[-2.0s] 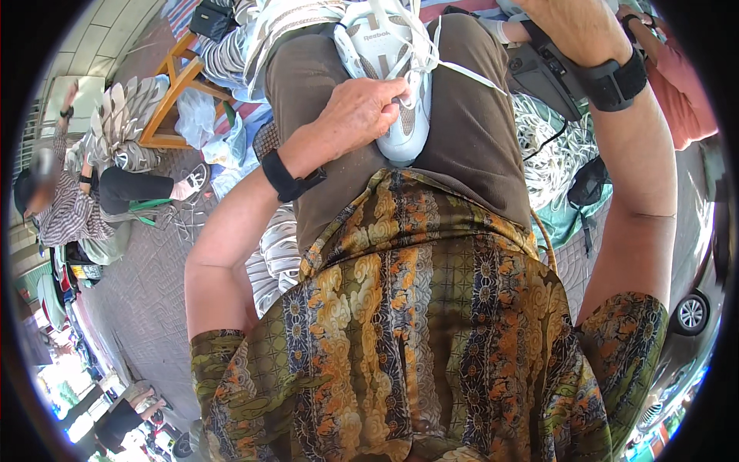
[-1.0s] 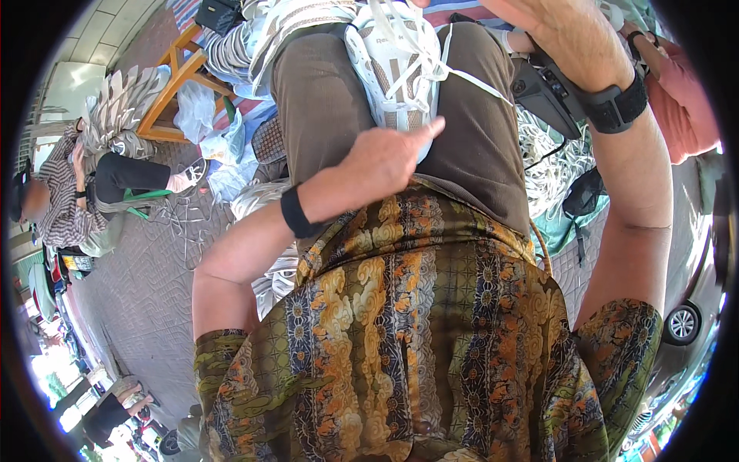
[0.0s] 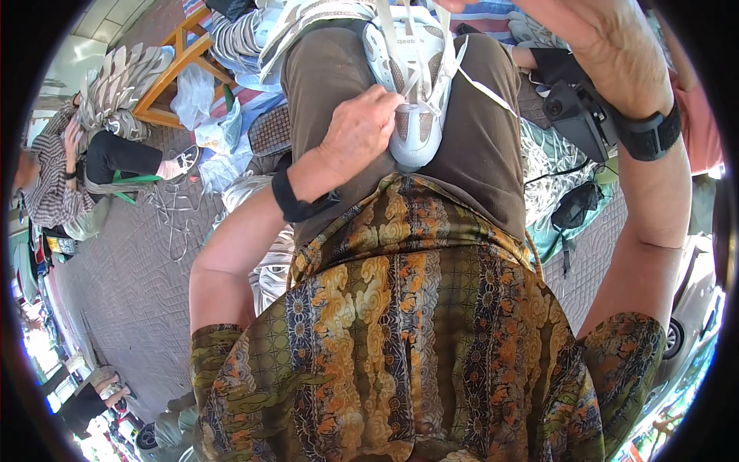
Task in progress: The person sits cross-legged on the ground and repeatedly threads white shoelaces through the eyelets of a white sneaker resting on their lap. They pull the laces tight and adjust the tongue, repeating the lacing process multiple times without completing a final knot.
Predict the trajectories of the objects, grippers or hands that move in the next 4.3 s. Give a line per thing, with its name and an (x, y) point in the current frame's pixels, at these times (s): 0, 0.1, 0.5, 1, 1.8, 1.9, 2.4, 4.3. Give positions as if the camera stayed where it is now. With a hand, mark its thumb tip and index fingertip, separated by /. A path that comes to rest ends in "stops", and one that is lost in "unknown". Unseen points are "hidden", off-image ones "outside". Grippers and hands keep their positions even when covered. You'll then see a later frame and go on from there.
white shoelace: (423, 79) (422, 83) (431, 87) (437, 89) (436, 87) (434, 87) (437, 86) (400, 78)
left hand: (392, 115)/(400, 105) (392, 112)/(399, 101) (390, 114)/(401, 102) (393, 111)/(391, 105) (392, 113)/(396, 110) (393, 113)/(396, 109) (392, 109)/(393, 106) (407, 138)/(420, 120)

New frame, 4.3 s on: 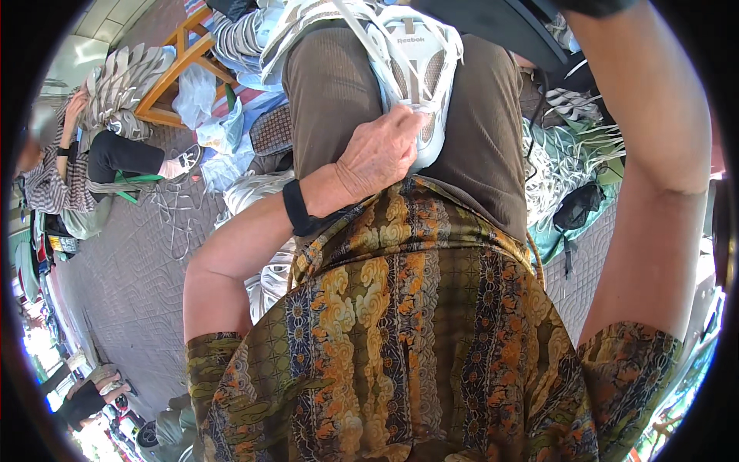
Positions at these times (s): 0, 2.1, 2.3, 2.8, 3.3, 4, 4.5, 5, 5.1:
white shoelace: (404, 79) (423, 104) (422, 98) (417, 95) (423, 95) (403, 84) (406, 83) (420, 92) (421, 91)
left hand: (410, 139)/(423, 122) (130, 86)/(140, 80) (158, 134)/(162, 133) (331, 100)/(341, 81) (379, 78)/(378, 77) (376, 74)/(382, 72) (385, 77)/(389, 72) (382, 80)/(386, 74) (382, 81)/(385, 77)

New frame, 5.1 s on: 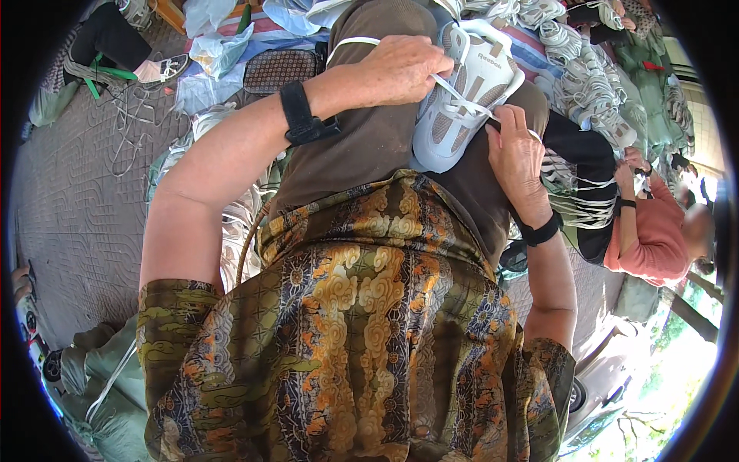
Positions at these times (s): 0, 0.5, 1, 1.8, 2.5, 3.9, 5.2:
left hand: (433, 76)/(437, 74) (429, 79)/(430, 78) (421, 50)/(420, 54) (442, 67)/(470, 61) (440, 66)/(470, 66) (428, 77)/(447, 68) (447, 108)/(429, 115)
right hand: (495, 127)/(499, 115) (509, 139)/(505, 130) (530, 151)/(527, 144) (502, 146)/(500, 136) (468, 117)/(470, 111) (504, 132)/(508, 117) (511, 132)/(513, 127)

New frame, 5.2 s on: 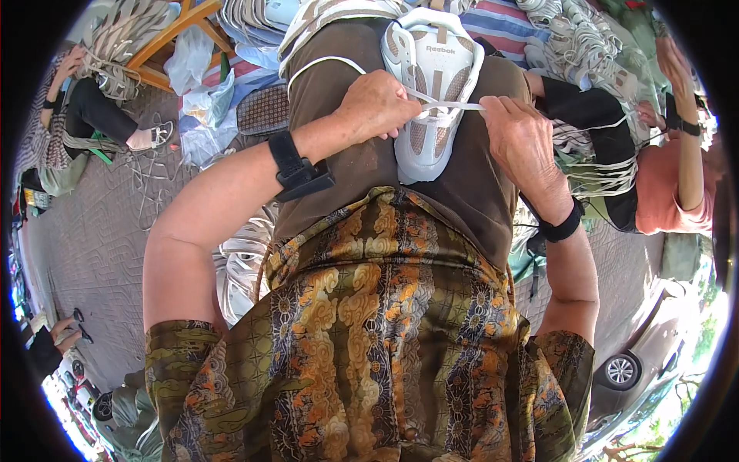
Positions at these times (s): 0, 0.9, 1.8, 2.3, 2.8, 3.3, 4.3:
white shoelace: (436, 109) (435, 109) (435, 108) (431, 105) (433, 110) (440, 117) (410, 103)
left hand: (416, 108)/(401, 121) (407, 104)/(402, 114) (372, 97)/(376, 85) (342, 82)/(354, 73) (203, 96)/(209, 87) (106, 169)/(103, 166) (112, 221)/(112, 219)
right hand: (490, 114)/(490, 108) (526, 125)/(527, 126) (596, 157)/(595, 157) (611, 203)/(611, 202) (623, 251)/(621, 249) (603, 304)/(603, 300) (479, 109)/(478, 110)

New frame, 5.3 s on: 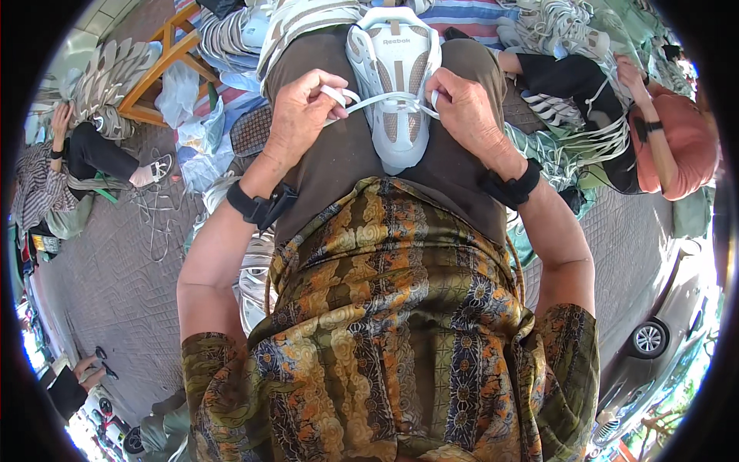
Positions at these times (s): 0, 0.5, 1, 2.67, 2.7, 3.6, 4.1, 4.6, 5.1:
white shoelace: (397, 99) (393, 100) (396, 101) (400, 103) (400, 103) (409, 106) (351, 104) (341, 102) (352, 105)
white Reebok sneaker: (396, 90) (396, 90) (396, 90) (397, 90) (398, 90) (401, 93) (384, 101) (371, 98) (373, 97)
left hand: (336, 92)/(345, 87) (351, 101)/(350, 99) (381, 160)/(371, 152) (372, 98)/(376, 81) (371, 97)/(379, 76) (370, 99)/(371, 95) (348, 93)/(357, 92) (344, 100)/(340, 89) (361, 79)/(351, 77)
right hand: (444, 93)/(436, 89) (440, 98)/(428, 73) (384, 163)/(399, 167) (441, 84)/(439, 79) (437, 82)/(436, 76) (435, 93)/(435, 85) (396, 97)/(382, 83) (354, 83)/(361, 70) (371, 72)/(381, 58)

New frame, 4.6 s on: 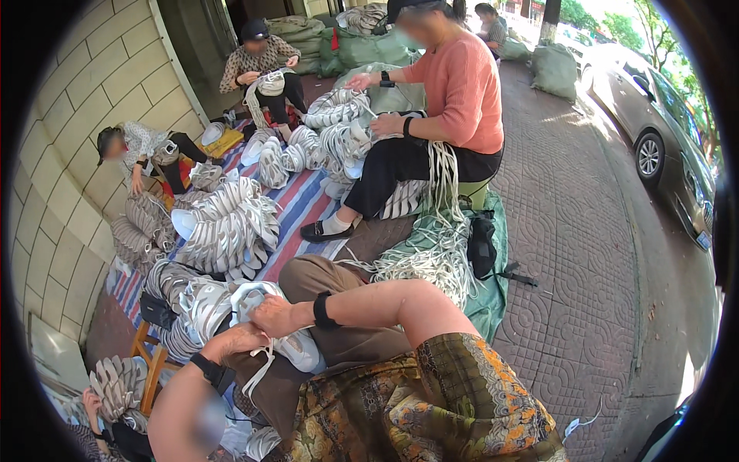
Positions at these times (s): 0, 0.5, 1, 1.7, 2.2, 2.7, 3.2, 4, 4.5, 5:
white shoelace: (269, 350) (273, 349) (292, 324) (287, 328) (283, 331) (279, 332) (283, 328) (278, 333) (284, 330) (273, 336)
left hand: (268, 348)/(264, 342) (266, 330)/(262, 331) (294, 351)/(296, 348) (233, 336)/(241, 330) (227, 303)/(223, 295) (257, 345)/(258, 344) (256, 343)/(258, 347) (211, 395)/(214, 401) (165, 432)/(166, 435) (264, 363)/(258, 354)
right hand: (265, 334)/(263, 323) (264, 324)/(261, 312) (263, 309)/(265, 309) (240, 300)/(241, 299) (315, 317)/(316, 314) (317, 272)/(317, 276) (343, 267)/(344, 267) (304, 302)/(301, 303) (303, 315)/(308, 311) (278, 312)/(269, 311)

